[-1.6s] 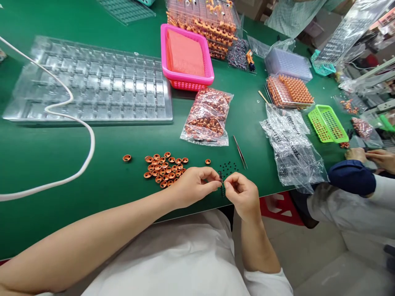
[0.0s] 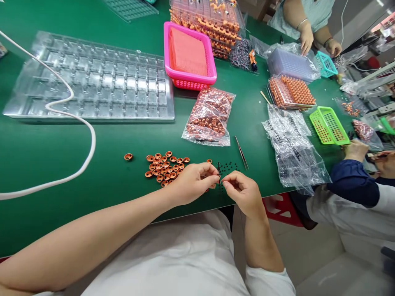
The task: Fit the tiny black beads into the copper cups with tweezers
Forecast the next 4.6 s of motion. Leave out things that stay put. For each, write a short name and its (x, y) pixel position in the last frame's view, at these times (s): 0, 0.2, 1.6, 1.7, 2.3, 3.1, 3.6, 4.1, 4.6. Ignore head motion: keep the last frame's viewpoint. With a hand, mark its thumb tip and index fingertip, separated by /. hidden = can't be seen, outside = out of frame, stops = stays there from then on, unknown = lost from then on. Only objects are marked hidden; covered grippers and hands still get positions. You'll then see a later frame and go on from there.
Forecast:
black plastic bead sprue: (219, 173) (219, 171) (222, 165) (222, 164) (221, 164) (219, 160) (220, 163) (222, 167) (217, 166)
left hand: (221, 179)/(217, 181) (221, 179)/(217, 180) (217, 179)/(217, 183) (217, 178)/(216, 182) (215, 178)/(215, 183) (217, 171)/(215, 174) (220, 176)/(219, 179) (222, 181)/(220, 181) (219, 178)/(216, 180)
right hand: (226, 182)/(223, 185) (225, 184)/(224, 187) (223, 177)/(221, 181) (223, 177)/(221, 181) (224, 174)/(221, 178) (225, 181)/(221, 184) (227, 180)/(225, 181) (226, 182)/(226, 186) (233, 176)/(230, 180)

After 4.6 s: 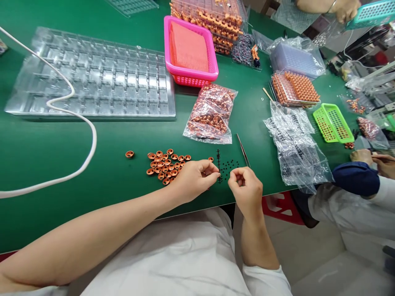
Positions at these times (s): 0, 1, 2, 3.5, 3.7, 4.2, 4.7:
black plastic bead sprue: (218, 164) (217, 159) (226, 166) (220, 164) (221, 166) (218, 166) (215, 165)
right hand: (234, 174)/(232, 178) (230, 176)/(224, 176) (228, 181)/(226, 184) (231, 183)/(228, 184) (229, 184)/(227, 187) (226, 181)/(222, 183) (225, 176)/(222, 179)

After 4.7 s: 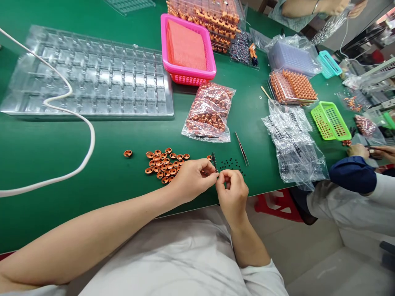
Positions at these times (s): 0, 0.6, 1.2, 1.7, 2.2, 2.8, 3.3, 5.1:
left hand: (218, 176)/(214, 179) (219, 172)/(213, 175) (219, 172)/(212, 175) (223, 177)/(219, 179) (221, 177)/(217, 180) (219, 172)/(213, 177) (221, 172)/(214, 176) outside
right hand: (224, 174)/(221, 177) (227, 184)/(222, 187) (230, 184)/(226, 187) (229, 182)/(226, 183) (226, 181)/(224, 185) (235, 173)/(232, 175) (234, 178)/(231, 183) unknown

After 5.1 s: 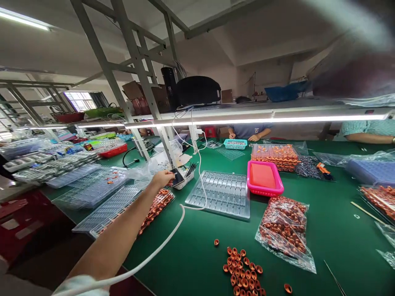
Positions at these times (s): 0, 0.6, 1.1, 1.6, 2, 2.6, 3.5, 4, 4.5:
bunch of copper cups: (243, 272) (243, 272) (243, 272) (243, 272) (245, 279) (242, 268) (228, 262) (224, 252) (223, 245)

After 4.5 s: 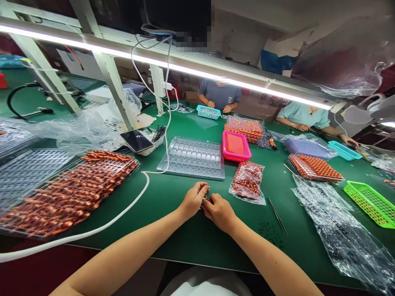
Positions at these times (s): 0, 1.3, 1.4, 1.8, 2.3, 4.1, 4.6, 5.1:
bunch of copper cups: (204, 201) (211, 211) (212, 209) (204, 207) (202, 199) hidden (199, 148) (199, 148)
left hand: (208, 186)/(208, 186) (214, 196)/(215, 189) (214, 196)/(215, 189) (206, 185)/(206, 182) (203, 184)/(203, 181) (192, 165)/(194, 165) (193, 166)/(196, 167) (207, 212)/(211, 187)
right hand: (204, 206)/(204, 204) (216, 202)/(216, 190) (209, 208)/(213, 191) (194, 228)/(199, 194) (197, 208)/(196, 203) unknown

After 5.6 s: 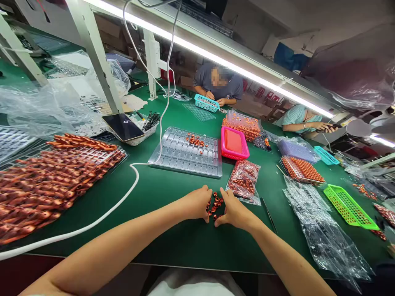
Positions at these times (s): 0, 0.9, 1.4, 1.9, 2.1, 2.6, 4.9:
small handful of copper cups: (215, 206) (212, 196) (206, 157) (199, 148) stops
left hand: (207, 224)/(212, 201) (214, 199)/(212, 198) (210, 159)/(208, 157) (204, 146)/(202, 143) (202, 175)/(203, 169) (208, 205)/(211, 206) unknown
right hand: (215, 227)/(216, 189) (211, 204)/(209, 195) unknown

